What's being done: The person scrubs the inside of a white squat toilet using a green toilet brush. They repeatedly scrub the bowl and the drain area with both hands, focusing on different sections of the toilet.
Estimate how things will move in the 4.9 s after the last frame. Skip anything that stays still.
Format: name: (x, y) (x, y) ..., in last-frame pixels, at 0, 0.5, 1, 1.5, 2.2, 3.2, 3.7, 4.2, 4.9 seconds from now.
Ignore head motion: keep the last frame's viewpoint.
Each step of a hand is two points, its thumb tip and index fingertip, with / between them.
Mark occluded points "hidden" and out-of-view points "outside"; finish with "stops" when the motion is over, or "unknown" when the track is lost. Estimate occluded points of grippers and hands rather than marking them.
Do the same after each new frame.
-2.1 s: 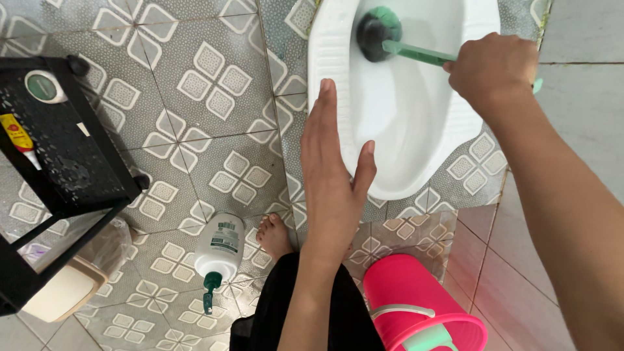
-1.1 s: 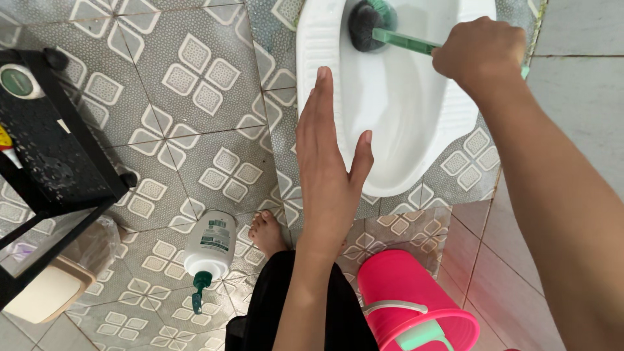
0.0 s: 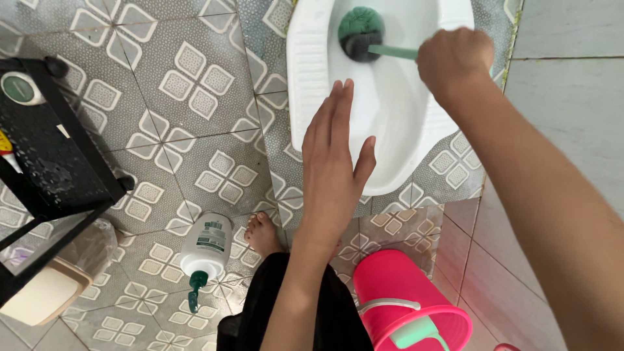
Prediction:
green toilet brush: (392, 52) (403, 20) (397, 49) (398, 26) (400, 43) (390, 54) (387, 52) (407, 50) (382, 61)
left hand: (371, 141)/(346, 85) (362, 137)/(332, 82) (358, 135)/(325, 80) (360, 138)/(326, 83) (360, 133)/(325, 79) (363, 136)/(330, 82) (363, 132)/(328, 77) (359, 136)/(325, 81) (365, 139)/(341, 89)
right hand: (429, 63)/(439, 66) (447, 26)/(450, 25) (437, 51)/(457, 62) (440, 32)/(442, 27) (437, 45)/(457, 47) (417, 58)/(439, 80) (413, 64)/(434, 79) (447, 70)/(453, 73) (408, 78)/(420, 96)

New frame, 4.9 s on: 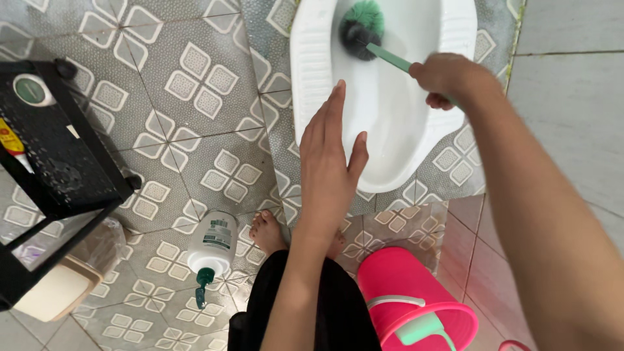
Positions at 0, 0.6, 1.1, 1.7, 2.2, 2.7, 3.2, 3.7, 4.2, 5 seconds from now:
green toilet brush: (385, 56) (387, 67) (373, 78) (315, 54) (322, 37) (309, 32) (310, 27) (316, 32) (308, 20) (304, 25)
left hand: (365, 135)/(338, 84) (376, 137)/(373, 85) (389, 115)/(379, 89) (284, 81)/(271, 73) (300, 60)/(294, 54) (273, 42)/(264, 36) (279, 45)/(276, 40) (287, 40)/(283, 31) (268, 30)/(266, 20) (281, 37)/(270, 32)
right hand: (412, 72)/(425, 90) (421, 97)/(428, 93) (429, 131)/(420, 123) (377, 187)/(371, 178) (354, 208)/(348, 201) (357, 184)/(349, 178) (365, 185)/(359, 180) (365, 186)/(360, 180) (369, 185)/(364, 180) (371, 187)/(366, 180)

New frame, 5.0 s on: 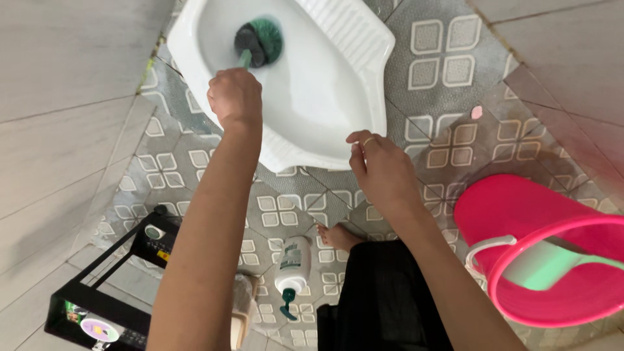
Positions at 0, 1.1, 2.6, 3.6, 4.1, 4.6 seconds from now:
green toilet brush: (246, 59) (235, 62) (252, 70) (247, 85) (249, 82) (250, 71)
left hand: (240, 84)/(231, 89) (223, 98)/(222, 95) (260, 110)/(250, 110) (261, 144)/(248, 143) (253, 118)/(264, 136) (259, 108)/(266, 128)

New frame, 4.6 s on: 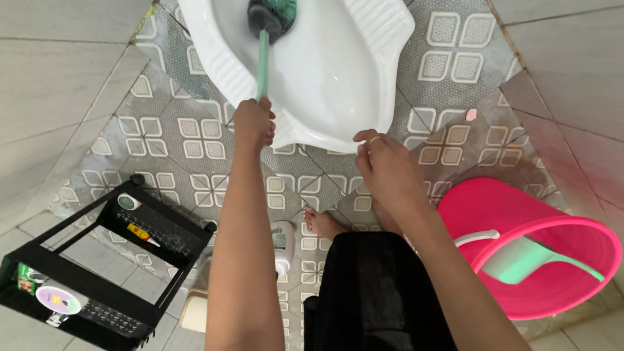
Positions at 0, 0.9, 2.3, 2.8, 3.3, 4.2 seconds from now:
green toilet brush: (263, 55) (284, 85) (258, 20) (266, 13) (286, 33) (325, 71)
left hand: (266, 94)/(271, 115) (296, 140)/(296, 155) (257, 73)/(249, 61) (238, 37)/(235, 29) unknown
right hand: (361, 148)/(360, 138) (368, 161)/(369, 151) (374, 155)/(374, 144) (370, 148)/(369, 138) (371, 149)/(370, 138) (374, 154)/(371, 145)

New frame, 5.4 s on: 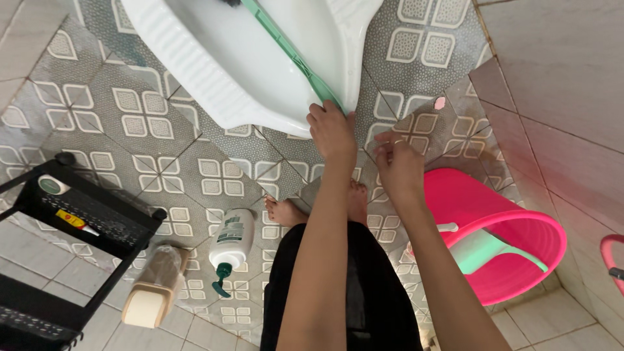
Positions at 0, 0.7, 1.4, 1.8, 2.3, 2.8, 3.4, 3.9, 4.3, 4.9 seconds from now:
green toilet brush: (278, 39) (256, 66) (278, 45) (280, 45) (199, 26) outside outside outside outside outside
left hand: (350, 115)/(332, 111) (265, 127)/(255, 127) (348, 134)/(334, 119) (334, 126)/(332, 116) (215, 79)/(191, 64) outside outside outside outside outside
right hand: (382, 148)/(379, 138) (336, 150)/(332, 140) (378, 135)/(371, 120) (372, 138)/(367, 126) (342, 129)/(335, 115) (340, 122)/(331, 105) (274, 26)/outside outside outside outside

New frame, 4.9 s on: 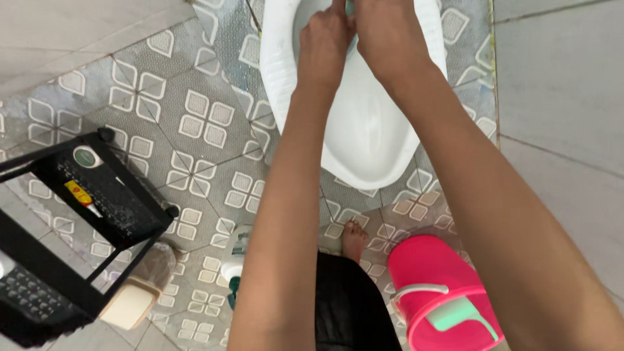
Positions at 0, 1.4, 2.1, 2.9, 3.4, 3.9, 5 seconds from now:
green toilet brush: (349, 15) (349, 21) (350, 21) (314, 33) (333, 17) (343, 28) (324, 31)
left hand: (352, 18)/(345, 4) (356, 30)/outside (354, 35)/(349, 12) (336, 54)/(327, 20) (344, 32)/outside (367, 35)/(351, 6) (358, 27)/(358, 15)
right hand: (368, 21)/(361, 7) (369, 33)/(357, 13) (359, 35)/(360, 13) (347, 58)/(328, 24) (347, 30)/(334, 4) (382, 32)/(359, 10) (384, 25)/(381, 20)

